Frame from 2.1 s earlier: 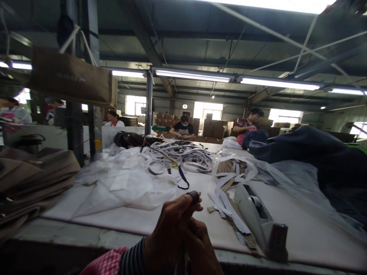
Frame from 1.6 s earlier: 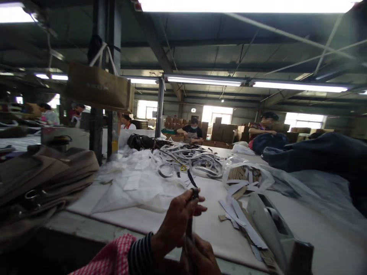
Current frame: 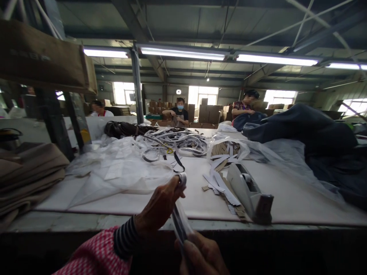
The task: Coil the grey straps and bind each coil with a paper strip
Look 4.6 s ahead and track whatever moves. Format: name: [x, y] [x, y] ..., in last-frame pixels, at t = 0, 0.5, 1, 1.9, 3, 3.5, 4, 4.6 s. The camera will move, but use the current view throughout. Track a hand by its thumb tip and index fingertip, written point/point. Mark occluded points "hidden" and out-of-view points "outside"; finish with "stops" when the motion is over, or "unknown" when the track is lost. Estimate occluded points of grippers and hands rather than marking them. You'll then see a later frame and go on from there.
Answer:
grey strap in plastic sleeve: [180, 202] [191, 210] [184, 211] [191, 174] [189, 215] [179, 190] [177, 193] [169, 198]
left hand: [184, 187]/[185, 189] [196, 201]/[193, 235] [189, 219]/[183, 223] [198, 173]/[199, 178] [188, 227]/[180, 233] unknown

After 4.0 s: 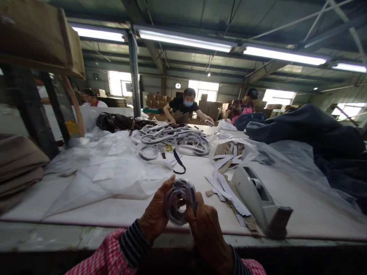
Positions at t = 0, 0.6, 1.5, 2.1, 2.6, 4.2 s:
grey strap in plastic sleeve: [180, 202] [171, 208] [174, 197] [174, 200] [153, 204] hidden
white paper strip: hidden hidden hidden [209, 181] [210, 181] [187, 215]
left hand: [177, 177]/[182, 188] [173, 215]/[172, 211] [180, 214]/[179, 211] [174, 201]/[164, 209] [160, 189]/[158, 202] unknown
right hand: [191, 200]/[188, 203] [180, 212]/[177, 209] [179, 213]/[177, 207] [212, 190]/[214, 187] [210, 187]/[213, 184] [195, 216]/[189, 204]

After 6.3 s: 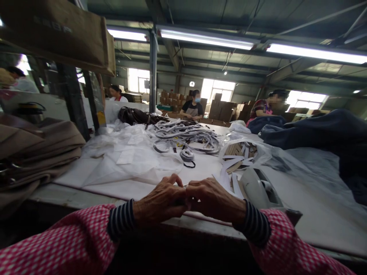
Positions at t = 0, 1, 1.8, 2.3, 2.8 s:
grey strap in plastic sleeve: [186, 196] [187, 186] [188, 187] [190, 180] [187, 185]
white paper strip: hidden [190, 189] [191, 190] [194, 182] [193, 187]
piece of clear tape: hidden hidden [293, 207] [298, 219] [243, 217]
left hand: [186, 209]/[193, 207] [190, 189]/[186, 193] [192, 191]/[187, 187] [194, 182]/[190, 184] [189, 189]/[187, 191]
right hand: [189, 202]/[184, 202] [225, 209]/[219, 180] [297, 204]/[298, 210] [295, 216]/[304, 230] [242, 222]/[247, 239]

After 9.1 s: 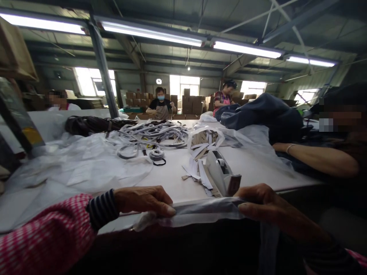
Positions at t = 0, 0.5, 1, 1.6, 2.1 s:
grey strap in plastic sleeve: [202, 211] [200, 212] [185, 197] [191, 203] [183, 201]
left hand: [176, 212]/[166, 224] [189, 207]/[177, 217] [188, 188]/[179, 202] [162, 224]/[158, 241] [150, 212]/[148, 215]
right hand: [237, 206]/[236, 212] [221, 210]/[226, 212] [215, 210]/[213, 186] [225, 195]/[219, 186] [218, 212]/[218, 216]

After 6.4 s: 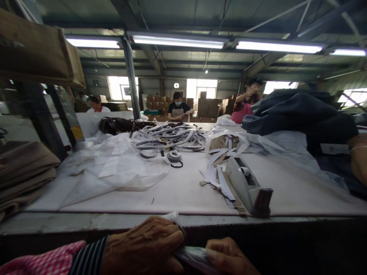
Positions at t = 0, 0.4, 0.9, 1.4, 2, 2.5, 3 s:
grey strap in plastic sleeve: [186, 244] [205, 225] [185, 185] [194, 223] [195, 243] [191, 218] [191, 208]
left hand: [183, 264]/[173, 257] [195, 215]/[182, 258] [185, 163]/[195, 172] [198, 232]/[191, 234] [199, 212]/[199, 255] [194, 196]/[199, 225] [193, 212]/[190, 216]
right hand: [205, 251]/[213, 271] [232, 229]/[229, 213] [192, 224]/[185, 241] [218, 234]/[208, 227] [198, 235]/[197, 223] [195, 231]/[184, 241] unknown

